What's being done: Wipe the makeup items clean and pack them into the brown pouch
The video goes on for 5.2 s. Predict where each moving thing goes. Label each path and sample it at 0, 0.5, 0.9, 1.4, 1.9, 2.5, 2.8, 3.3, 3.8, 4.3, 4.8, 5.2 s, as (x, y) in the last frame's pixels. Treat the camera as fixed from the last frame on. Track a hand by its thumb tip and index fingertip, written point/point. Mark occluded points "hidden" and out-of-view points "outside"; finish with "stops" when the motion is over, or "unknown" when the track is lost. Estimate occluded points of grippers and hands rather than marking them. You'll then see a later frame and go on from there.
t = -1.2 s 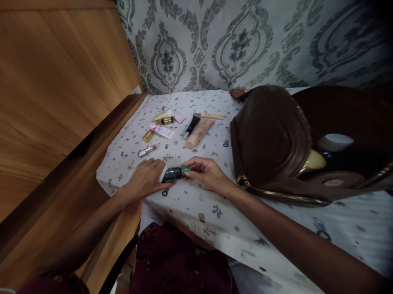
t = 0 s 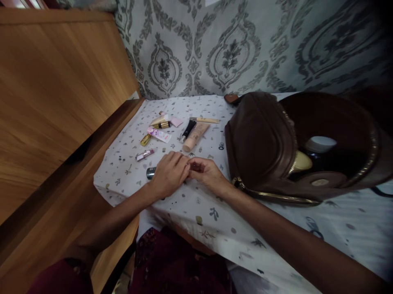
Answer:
dark green spray bottle: (155, 172) (170, 172) (168, 172) (166, 174) (168, 178) (179, 176) (170, 181) (165, 175) (166, 175) (168, 175) (182, 166) hidden
white wipe: (156, 173) (160, 170) (153, 172) (153, 176) (153, 180) (180, 176) (167, 178) (148, 182) (183, 175) (150, 175) (160, 172) (268, 165)
left hand: (186, 164)/(186, 160) (162, 170)/(161, 169) (155, 172)/(154, 169) (184, 173)/(182, 164) (154, 182)/(156, 174) (181, 180)/(179, 168) (174, 188)/(168, 176) (157, 185)/(152, 177) (189, 183)/(184, 166) (155, 191)/(163, 181) (169, 152)/(170, 170) (296, 165)/(296, 155)
right hand: (182, 173)/(184, 168) (181, 171)/(182, 169) (182, 172)/(182, 168) (181, 179)/(181, 170) (181, 174)/(182, 174) (181, 178)/(182, 172) (181, 180)/(181, 174) (180, 173)/(179, 171) (181, 177)/(181, 171) (184, 170)/(184, 162) (206, 189)/(193, 175) unknown

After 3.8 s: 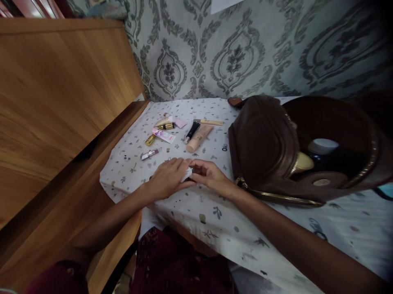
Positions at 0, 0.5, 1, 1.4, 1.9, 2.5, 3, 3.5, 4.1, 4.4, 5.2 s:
dark green spray bottle: (171, 173) (173, 173) (187, 163) hidden outside (305, 125) (290, 122) (292, 127) (300, 123) (307, 125) (298, 125)
white wipe: (187, 174) (156, 172) (166, 170) (271, 163) (310, 188) (318, 187) (320, 186) (317, 187) (315, 188) (307, 191) (333, 194)
brown leather pouch: (300, 151) (300, 151) (300, 151) (300, 151) (300, 151) (305, 158) (304, 159) (301, 158) (293, 159) (285, 163) (311, 155)
left hand: (193, 181)/(189, 165) (161, 187)/(167, 179) (175, 150)/(175, 168) (297, 163)/(298, 154) (299, 172)/(329, 165) (306, 169)/(324, 164) (306, 168)/(326, 164) (301, 168)/(321, 164) (300, 169)/(317, 165) (285, 170)/(310, 165) (316, 176)/(343, 167)
right hand: (186, 175)/(186, 170) (189, 169)/(188, 161) (211, 185)/(199, 171) unknown

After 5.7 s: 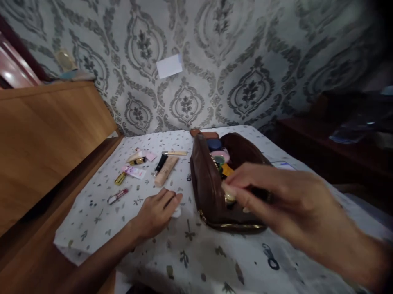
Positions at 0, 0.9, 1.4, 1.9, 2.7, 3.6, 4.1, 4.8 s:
white wipe: (176, 212) hidden hidden (161, 223) (150, 171) (148, 179) (144, 180) (151, 179)
pale pink tube with silver cap: (149, 155) (147, 147) (147, 142) (153, 190) (150, 193) (154, 202) (157, 202) (156, 198)
left hand: (170, 203)/(182, 196) (153, 161)/(154, 157) (142, 150)/(150, 148) (163, 219)/(173, 210) (154, 171)/(154, 171) (145, 169)/(156, 171) (147, 176)/(146, 185) (143, 170)/(152, 181)
right hand: (227, 184)/(227, 198) (149, 199)/(154, 207) (151, 192)/(154, 201) (157, 188)/(156, 195) (151, 201)/(153, 195) (153, 199)/(154, 193) (152, 195)/(155, 204) (152, 198)/(155, 201)

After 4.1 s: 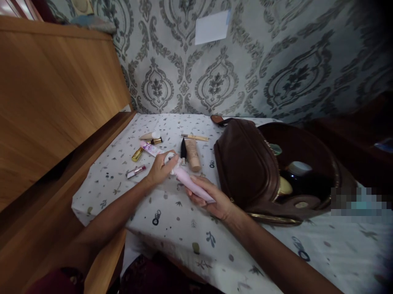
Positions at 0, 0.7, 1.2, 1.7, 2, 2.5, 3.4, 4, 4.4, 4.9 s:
white wipe: (174, 160) (179, 161) (183, 167) (170, 184) (180, 185) (152, 184) (172, 189) (153, 185) (172, 185) (149, 190)
pale pink tube with silver cap: (193, 185) (188, 181) (185, 183) (166, 185) (162, 189) (165, 189) (167, 190) (171, 185) (169, 187) (165, 189)
left hand: (179, 156)/(174, 165) (172, 149)/(179, 163) (196, 169)/(194, 170) (174, 189)/(168, 185) (178, 187)/(177, 182) (156, 189)/(154, 181) (169, 196)/(169, 182) (150, 188)/(148, 185) (174, 193)/(169, 184) (156, 201)/(149, 193)
right hand: (189, 177)/(187, 186) (184, 180)/(183, 183) (182, 187)/(176, 177) (180, 191)/(176, 182) (180, 193)/(181, 191) (178, 195)/(179, 190) (179, 196)/(179, 193) (184, 181)/(184, 183) (179, 193)/(181, 185) (180, 193)/(182, 183)

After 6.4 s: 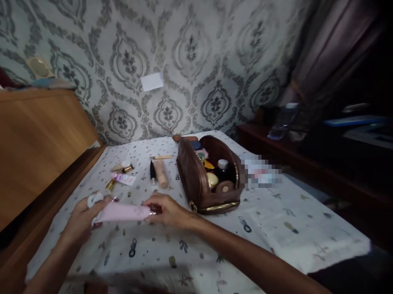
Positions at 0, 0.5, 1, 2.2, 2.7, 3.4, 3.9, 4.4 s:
white wipe: (95, 201) (134, 206) (152, 188) (210, 164) (207, 167) (205, 166) (160, 178) (123, 188)
pale pink tube with silver cap: (125, 212) (147, 186) (191, 183) (196, 137) (200, 154) (202, 150) stops
brown leather pouch: (209, 173) (209, 173) (209, 173) (218, 178) (216, 177) (218, 175) (210, 172) (210, 172)
left hand: (114, 198)/(109, 199) (135, 209)/(128, 184) (161, 209)/(168, 197) (205, 166)/(217, 151) (203, 167)/(213, 154) (198, 166)/(212, 154) (159, 177)/(164, 171) (122, 188)/(125, 183)
right hand: (143, 224)/(141, 209) (141, 217)/(149, 204) (211, 190)/(202, 180) (199, 142)/(199, 140) (198, 147)/(197, 147) (206, 152)/(211, 155) (204, 136)/(205, 144) (160, 214)/(160, 225)

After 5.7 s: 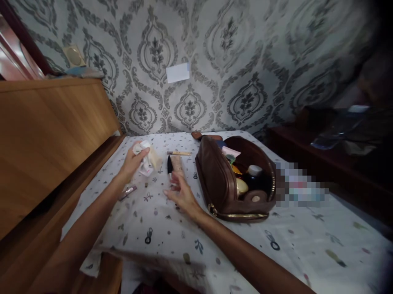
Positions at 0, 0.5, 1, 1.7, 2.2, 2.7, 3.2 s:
white wipe: (143, 152) (148, 186) (145, 195) (153, 193) (160, 194) (158, 197) (161, 196)
cream tube with white cap: (153, 158) (164, 189) (162, 197) (162, 189) (162, 184) (168, 192) (173, 190)
left hand: (149, 150)/(147, 148) (153, 175)/(157, 174) (156, 174)/(156, 185) (154, 167)/(169, 176) (163, 176)/(164, 180) (164, 178)/(162, 182) (165, 178)/(166, 180)
right hand: (163, 192)/(168, 173) (163, 199)/(165, 191) (161, 208)/(162, 200) (157, 201)/(160, 197) (165, 191)/(165, 204) (161, 203)/(166, 185) (167, 188)/(170, 182)

